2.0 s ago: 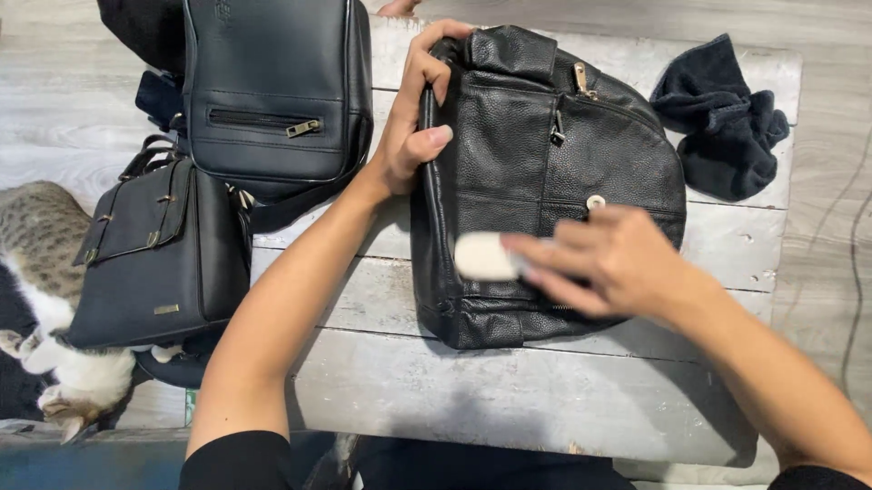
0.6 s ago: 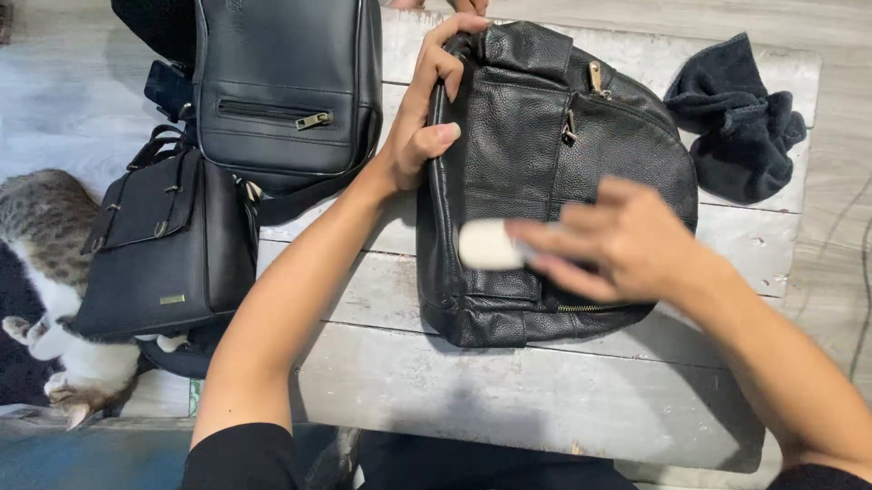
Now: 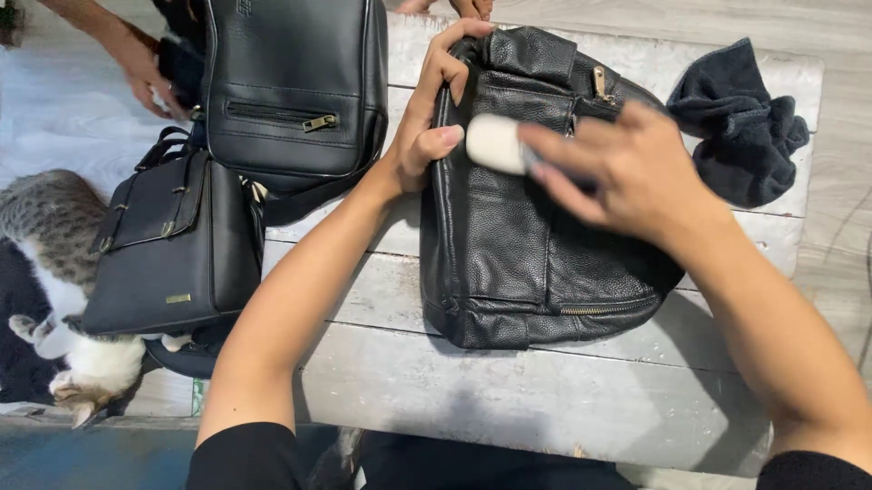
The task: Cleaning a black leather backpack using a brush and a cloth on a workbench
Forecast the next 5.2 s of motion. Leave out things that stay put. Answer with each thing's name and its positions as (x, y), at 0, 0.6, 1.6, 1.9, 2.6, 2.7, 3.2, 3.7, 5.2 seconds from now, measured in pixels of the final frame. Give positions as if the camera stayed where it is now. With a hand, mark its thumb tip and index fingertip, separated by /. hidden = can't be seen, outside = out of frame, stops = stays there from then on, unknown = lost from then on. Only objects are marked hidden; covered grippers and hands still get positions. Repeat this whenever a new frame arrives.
white brush with grey handle: (530, 155) (535, 111) (524, 232) (527, 211) (527, 230) (531, 169) (533, 292) (532, 264) (527, 226)
right hand: (540, 172)/(519, 138) (543, 126)/(527, 87) (542, 243)/(512, 214) (540, 224)/(510, 192) (541, 242)/(513, 210) (541, 182)/(520, 142) (546, 308)/(516, 272) (546, 279)/(517, 250) (545, 237)/(513, 208)

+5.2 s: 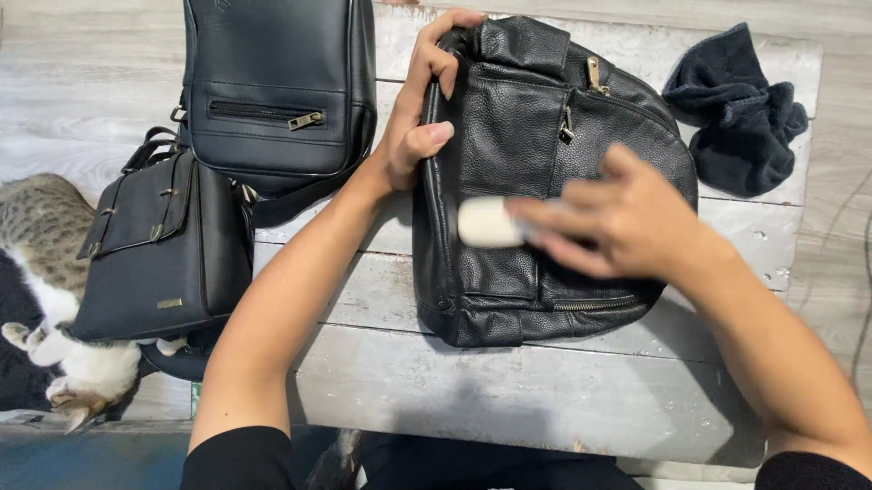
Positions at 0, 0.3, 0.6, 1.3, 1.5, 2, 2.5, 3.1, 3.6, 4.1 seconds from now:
white brush with grey handle: (523, 225) (534, 142) (528, 273) (549, 297) (589, 176) (701, 313) (733, 314) (780, 250) (746, 271) (746, 271)
dark cloth: (734, 110) (734, 110) (734, 110) (734, 110) (734, 110) (734, 110) (734, 110) (734, 110) (731, 92) (618, 107)
right hand: (542, 236)/(508, 206) (533, 158)/(516, 115) (543, 285)/(507, 254) (546, 308)/(517, 275) (572, 190)/(554, 148) (647, 335)/(624, 287) (688, 332)/(701, 309) (711, 263)/(748, 236) (707, 132)/(752, 43) (608, 113)/(605, 72)

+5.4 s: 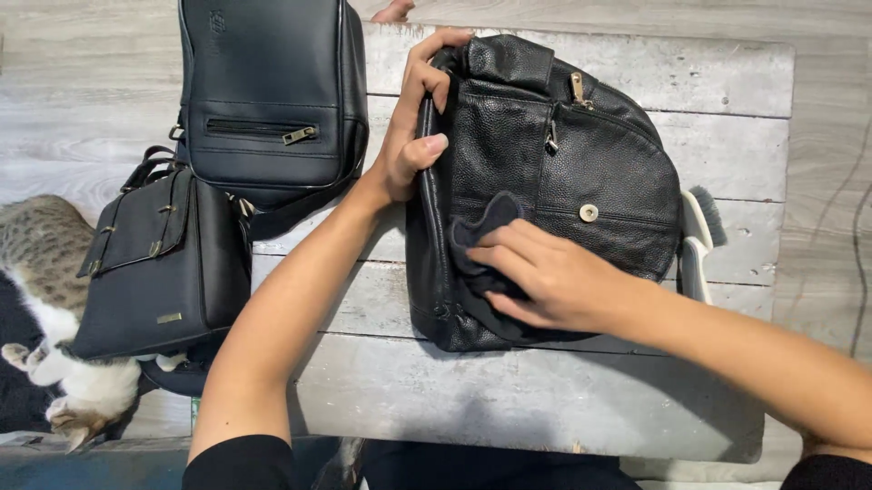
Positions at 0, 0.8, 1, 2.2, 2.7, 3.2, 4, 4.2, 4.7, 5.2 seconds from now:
black pebbled leather backpack: (540, 195) (544, 197) (545, 198) (538, 198) (544, 200) (543, 199) (516, 242) (516, 253) (527, 261) (519, 266)
white brush with grey handle: (696, 252) (696, 252) (696, 252) (720, 252) (766, 160) (603, 100) (655, 75) (626, 55) (669, 94) (641, 87)
dark cloth: (501, 265) (539, 278) (743, 113) (727, 104) stops
left hand: (439, 139)/(440, 107) (434, 138)/(439, 107) (434, 138)/(440, 107) (435, 137)/(440, 106) (438, 140)/(443, 107) (475, 211)/(462, 76) (432, 170)/(514, 92) (453, 158)/(538, 104) (427, 184)/(421, 181) (410, 139)/(419, 145)
right hand: (487, 293)/(472, 256) (574, 273)/(557, 227) (740, 94)/(796, 41) (705, 308)/(735, 291) (694, 179)/(711, 202) (573, 135)/(618, 112) (577, 130)/(606, 58) (564, 115)/(633, 113) (609, 140)/(680, 158) (594, 143)/(660, 152)

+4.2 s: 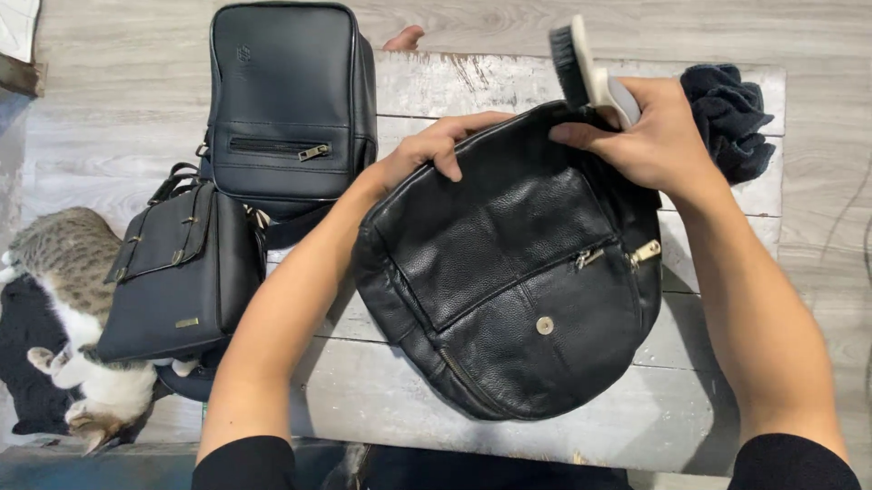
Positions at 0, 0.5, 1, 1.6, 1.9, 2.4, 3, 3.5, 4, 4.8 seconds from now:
white brush with grey handle: (597, 82) (639, 116) (618, 109) (432, 186) (436, 217) (454, 176) (480, 224) (501, 198) (536, 162) (577, 148)
left hand: (450, 172)/(529, 124) (427, 196)/(423, 193) (413, 155)/(422, 161) (385, 153)/(393, 182) (383, 150)/(387, 182) (384, 151)/(388, 181) (392, 151)/(401, 179) (394, 151)/(412, 164) (407, 176)/(438, 134) (516, 237)/(493, 124)
right hand: (556, 134)/(619, 132) (599, 157)/(665, 173) (586, 160)/(647, 168) (442, 201)/(488, 183) (451, 230)/(433, 190) (467, 196)/(458, 150) (493, 239)/(477, 197) (514, 219)/(502, 170) (543, 177)/(543, 139) (578, 165)/(577, 120)

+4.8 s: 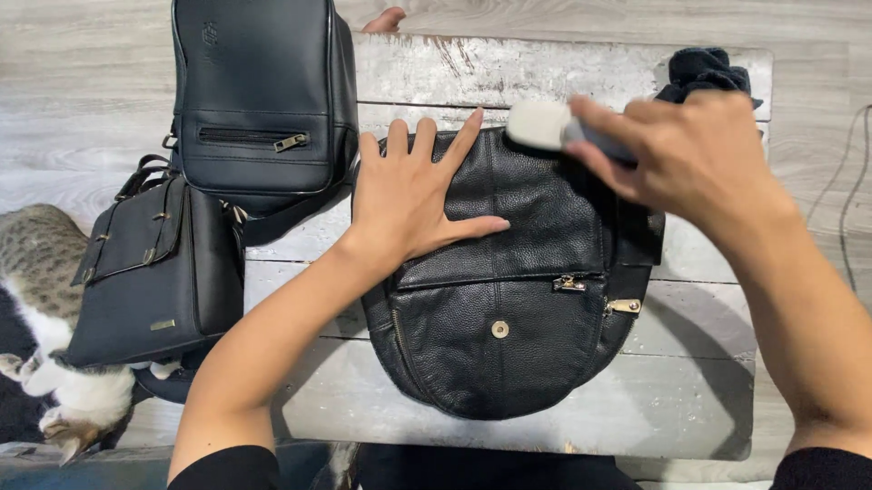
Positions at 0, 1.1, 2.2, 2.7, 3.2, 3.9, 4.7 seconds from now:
white brush with grey handle: (571, 132) (601, 180) (518, 179) (455, 169) (440, 207) (498, 185) (693, 244)
left hand: (507, 228)/(480, 109) (507, 226)/(483, 109) (462, 213)/(461, 109) (404, 121)/(427, 138) (401, 118)/(425, 138) (430, 121)/(407, 162) (435, 121)/(437, 146)
right hand: (570, 151)/(568, 103) (612, 198)/(601, 156) (525, 188)/(507, 148) (460, 187)/(443, 140) (442, 224)/(428, 181) (505, 204)/(490, 156) (685, 256)/(709, 267)

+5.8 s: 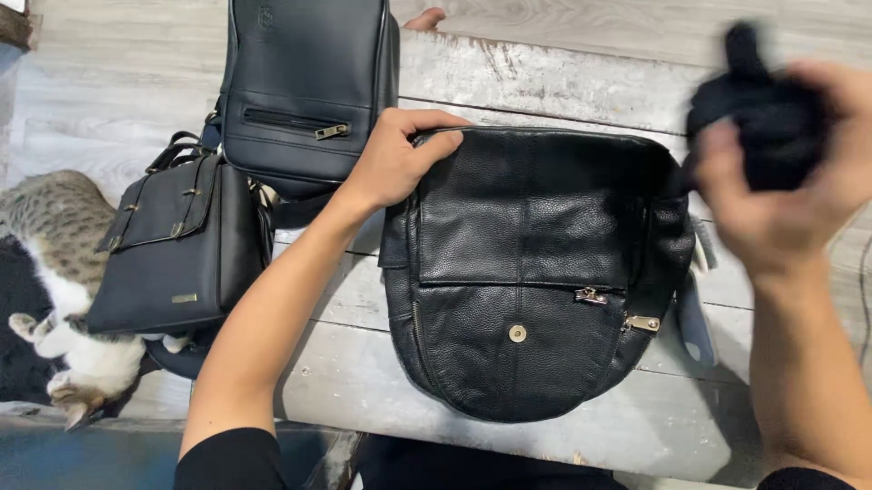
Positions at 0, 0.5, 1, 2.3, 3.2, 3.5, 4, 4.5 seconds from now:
dark cloth: (756, 122) (452, 151) (460, 146) (611, 145) (613, 142) (469, 131) (597, 144) (576, 137)
left hand: (460, 134)/(475, 131) (426, 126)/(446, 135) (430, 109)/(462, 117) (438, 115)/(465, 126) (438, 111)/(468, 124) (431, 109)/(462, 129) (444, 109)/(472, 114) (468, 123)/(481, 119)
right hand: (726, 123)/(795, 70) (450, 165)/(444, 128) (441, 181)/(432, 152) (600, 185)/(599, 149) (589, 185)/(588, 146) (446, 187)/(434, 153) (574, 187)/(577, 145) (542, 185)/(541, 146)

